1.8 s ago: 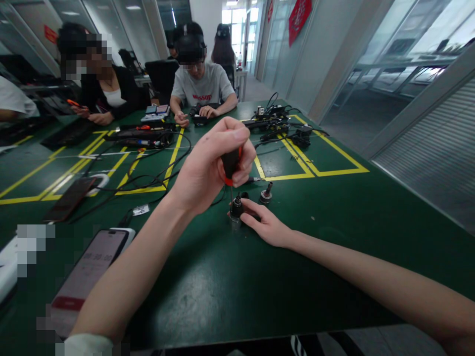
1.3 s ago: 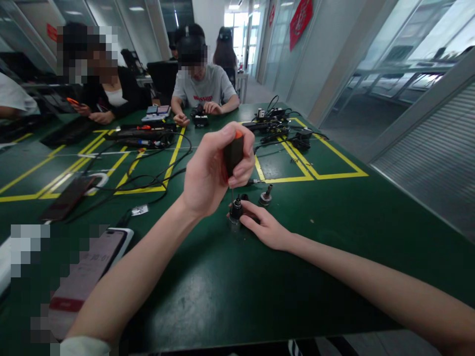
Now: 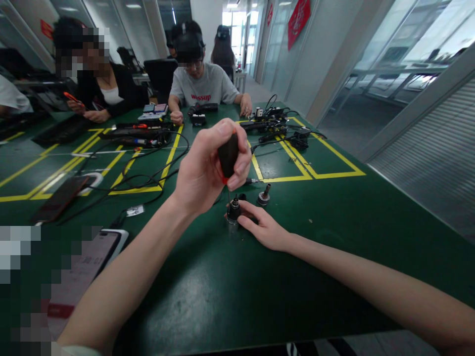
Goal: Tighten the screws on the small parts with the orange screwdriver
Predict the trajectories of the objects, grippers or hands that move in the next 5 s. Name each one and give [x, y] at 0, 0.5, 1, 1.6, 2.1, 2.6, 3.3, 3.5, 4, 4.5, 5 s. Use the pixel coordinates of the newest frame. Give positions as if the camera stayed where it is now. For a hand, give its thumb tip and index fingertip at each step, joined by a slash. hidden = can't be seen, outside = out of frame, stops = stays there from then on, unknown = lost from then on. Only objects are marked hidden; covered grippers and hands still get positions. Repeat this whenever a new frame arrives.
left hand: [239, 96]/[236, 147] [227, 91]/[239, 151] [237, 102]/[244, 151] [230, 91]/[235, 151] [252, 103]/[247, 159] [244, 106]/[239, 153] [243, 97]/[241, 151] [241, 95]/[239, 156] [234, 90]/[238, 151] [227, 82]/[236, 155] [225, 83]/[238, 153]

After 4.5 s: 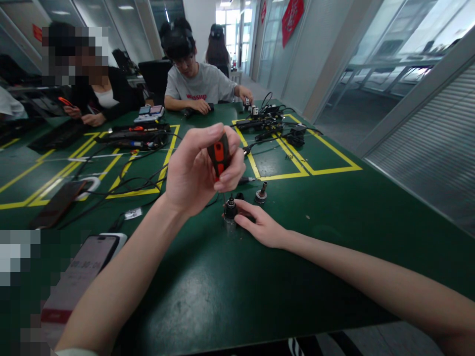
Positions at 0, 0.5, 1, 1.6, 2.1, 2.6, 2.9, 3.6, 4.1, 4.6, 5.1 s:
orange and black screwdriver: [220, 168] [222, 169] [221, 165] [221, 166] [220, 164] [219, 165] [221, 168] [221, 164] [219, 164] [212, 175] [218, 175]
left hand: [215, 83]/[227, 155] [212, 84]/[229, 153] [220, 87]/[228, 157] [214, 83]/[237, 153] [213, 86]/[236, 147] [214, 86]/[228, 152] [219, 88]/[227, 150] [233, 161]/[232, 152] [238, 172]/[227, 118] [228, 191]/[199, 122] [227, 193]/[202, 142]

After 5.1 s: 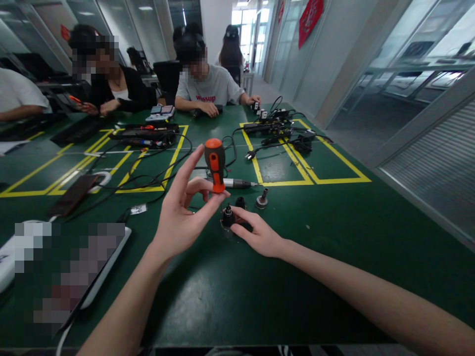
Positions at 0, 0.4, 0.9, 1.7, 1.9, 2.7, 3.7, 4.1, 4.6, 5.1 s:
left hand: [226, 198]/[205, 149] [226, 199]/[217, 178] [228, 200]/[215, 186] [227, 198]/[219, 181] [228, 198]/[221, 176] [230, 200]/[220, 180] [232, 201]/[220, 186] [225, 199]/[223, 180] [229, 200]/[224, 185] [228, 198]/[223, 180]

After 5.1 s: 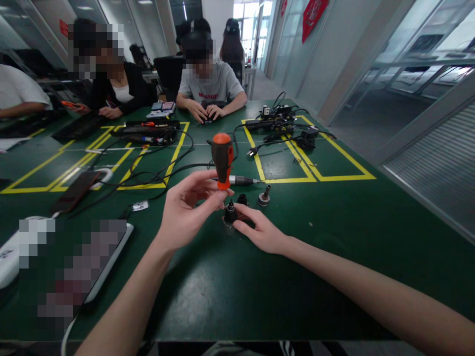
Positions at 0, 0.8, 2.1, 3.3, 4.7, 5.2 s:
orange and black screwdriver: [223, 177] [222, 177] [218, 175] stops
left hand: [231, 194]/[225, 175] [231, 195]/[219, 175] [228, 191]/[233, 192] [223, 192]/[230, 191] [231, 194]/[225, 194] [234, 195]/[220, 190]

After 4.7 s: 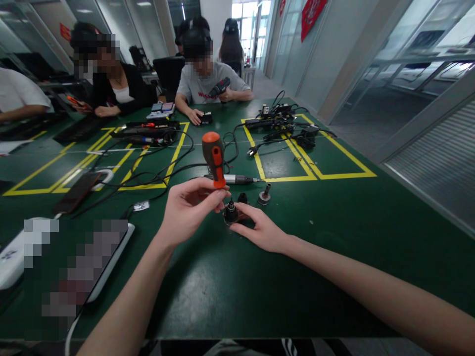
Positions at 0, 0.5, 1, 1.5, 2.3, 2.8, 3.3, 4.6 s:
orange and black screwdriver: [218, 176] [217, 176] [220, 175] [222, 174] [215, 178] [218, 174] [219, 174] [236, 167]
left hand: [231, 193]/[225, 193] [233, 194]/[220, 189] [236, 195]/[220, 192] [233, 191]/[227, 193] [234, 196]/[218, 192] [218, 182]/[226, 179] [230, 193]/[224, 172] [238, 185]/[235, 170]
right hand: [229, 228]/[220, 208] [229, 227]/[220, 210] [229, 227]/[220, 210] [228, 227]/[219, 210] [228, 227]/[220, 210] [228, 227]/[220, 211] [229, 227]/[220, 211] [245, 161]/[242, 126]

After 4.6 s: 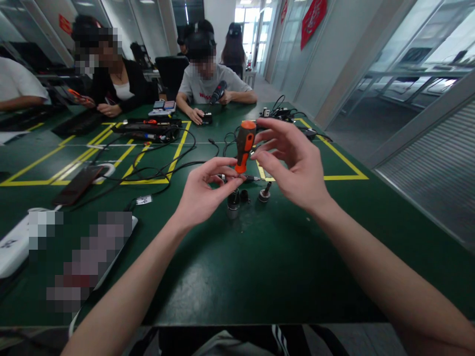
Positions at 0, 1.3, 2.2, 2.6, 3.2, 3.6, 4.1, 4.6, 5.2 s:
orange and black screwdriver: [242, 162] [246, 165] [260, 160] [250, 154] [258, 151] [257, 151] [258, 149] [262, 154] [262, 151]
left hand: [243, 180]/[241, 166] [239, 212]/[236, 193] [241, 214]/[238, 194] [238, 214]/[235, 196] [236, 219]/[235, 200] [233, 216]/[233, 198] [226, 208]/[232, 198] [232, 213]/[238, 193] [228, 204]/[238, 198]
right hand: [253, 155]/[251, 123] [242, 140]/[227, 132] [277, 100]/[256, 131] [261, 102]/[241, 130] [272, 109]/[250, 140] [275, 96]/[248, 137] [278, 96]/[251, 139] [275, 103]/[255, 143] [283, 98]/[252, 141]

